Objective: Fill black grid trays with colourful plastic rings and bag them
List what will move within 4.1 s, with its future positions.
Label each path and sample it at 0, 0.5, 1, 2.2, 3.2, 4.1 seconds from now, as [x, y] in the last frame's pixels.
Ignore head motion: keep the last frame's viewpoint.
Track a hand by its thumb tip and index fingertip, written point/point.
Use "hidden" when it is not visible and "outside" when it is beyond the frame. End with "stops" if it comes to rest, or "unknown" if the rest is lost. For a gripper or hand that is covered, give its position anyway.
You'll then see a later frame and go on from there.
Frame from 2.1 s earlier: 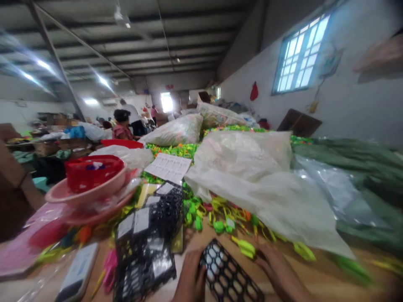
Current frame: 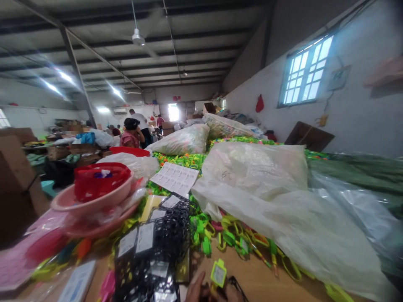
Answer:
yellow plastic ring: hidden hidden [202, 281] [203, 287] stops
yellow plastic ring: hidden hidden hidden [244, 243] [212, 280] [211, 281]
yellow plastic ring: hidden hidden hidden hidden [241, 255] [218, 274]

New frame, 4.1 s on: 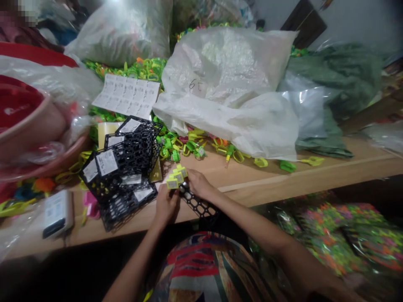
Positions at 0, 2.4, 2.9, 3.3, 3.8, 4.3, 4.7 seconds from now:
black grid tray: [198, 201] hidden hidden [201, 191] stops
green plastic ring: hidden [192, 144] [193, 163] [202, 155] [194, 164] [188, 165] [189, 165]
green plastic ring: hidden hidden hidden hidden hidden [211, 157] [200, 154]
right hand: [190, 180]/[181, 177] [199, 150]/[196, 149] [190, 175]/[187, 172] [197, 168]/[197, 170] [194, 174]/[188, 173] [208, 152]/[205, 153] [197, 166]/[197, 167]

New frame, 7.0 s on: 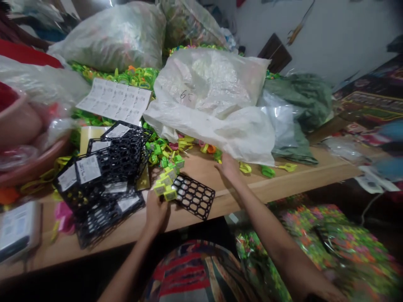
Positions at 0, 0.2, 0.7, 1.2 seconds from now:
black grid tray: [191, 195] [192, 195] [190, 196] [192, 187]
green plastic ring: [212, 160] [210, 161] [192, 172] [177, 185]

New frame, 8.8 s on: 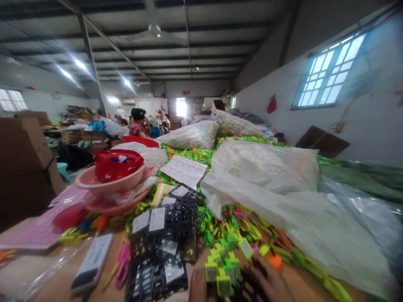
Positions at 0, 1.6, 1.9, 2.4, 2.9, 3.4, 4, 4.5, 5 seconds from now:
black grid tray: [242, 289] [258, 289] [254, 291] [255, 290] [255, 294] [258, 297] [269, 284] stops
yellow plastic ring: [211, 272] [209, 262] [203, 266] stops
yellow plastic ring: [224, 286] [219, 279] [212, 283] [212, 279] [212, 281] [208, 282] [220, 278] stops
pink plastic ring: [255, 249] [255, 249] [253, 254] [248, 264] [236, 244] [231, 249] [242, 246] stops
orange plastic ring: [275, 262] [275, 262] [275, 262] [275, 262] [275, 262] [275, 262] [275, 262] [280, 272] [285, 284]
yellow plastic ring: hidden hidden hidden hidden hidden hidden hidden [286, 273] [315, 299]
left hand: [211, 284]/[217, 265] [214, 284]/[213, 278] [210, 285]/[209, 276] [210, 285]/[209, 276] [209, 286]/[208, 277] [208, 286]/[207, 277] outside outside [280, 271]/[288, 279]
right hand: [250, 262]/[246, 256] [243, 259]/[236, 257] [251, 249]/[254, 250] [262, 262]/[257, 263] [240, 265]/[230, 254] [237, 248]/[234, 248] [254, 262]/[251, 259] [281, 274]/[277, 267] [313, 299]/[304, 291]

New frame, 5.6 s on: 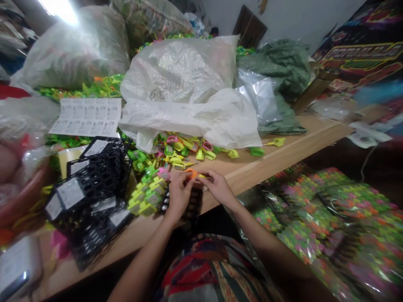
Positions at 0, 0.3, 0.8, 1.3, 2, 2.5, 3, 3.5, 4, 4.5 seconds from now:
black grid tray: [171, 201] [171, 201] [171, 201] [165, 210] [171, 200] [173, 203] [174, 196] [173, 202] [172, 207] [173, 207]
orange plastic ring: [191, 174] [188, 175] [185, 177] [179, 188] [169, 212] [163, 210] [166, 212] [163, 213] [163, 212] hidden
yellow plastic ring: [201, 176] [198, 179] [197, 182] hidden hidden [180, 171] [171, 200] [164, 202] [164, 201] hidden
yellow plastic ring: hidden hidden hidden hidden hidden hidden hidden [179, 160] [176, 178] [170, 175]
left hand: [192, 178]/[194, 176] [191, 181]/[195, 178] [189, 183]/[194, 181] [153, 196]/[157, 179] [167, 196]/[164, 178] [159, 194]/[162, 176] [163, 193]/[163, 174] [159, 188]/[162, 172] [159, 188]/[161, 170] [167, 184]/[162, 168]
right hand: [200, 178]/[197, 174] [194, 183]/[192, 175] [192, 184]/[189, 179] [175, 203]/[173, 197] [174, 210]/[166, 214] [185, 180]/[181, 179] [178, 207]/[167, 210] [184, 160]/[180, 159] [176, 191]/[174, 189] [175, 198]/[168, 201]

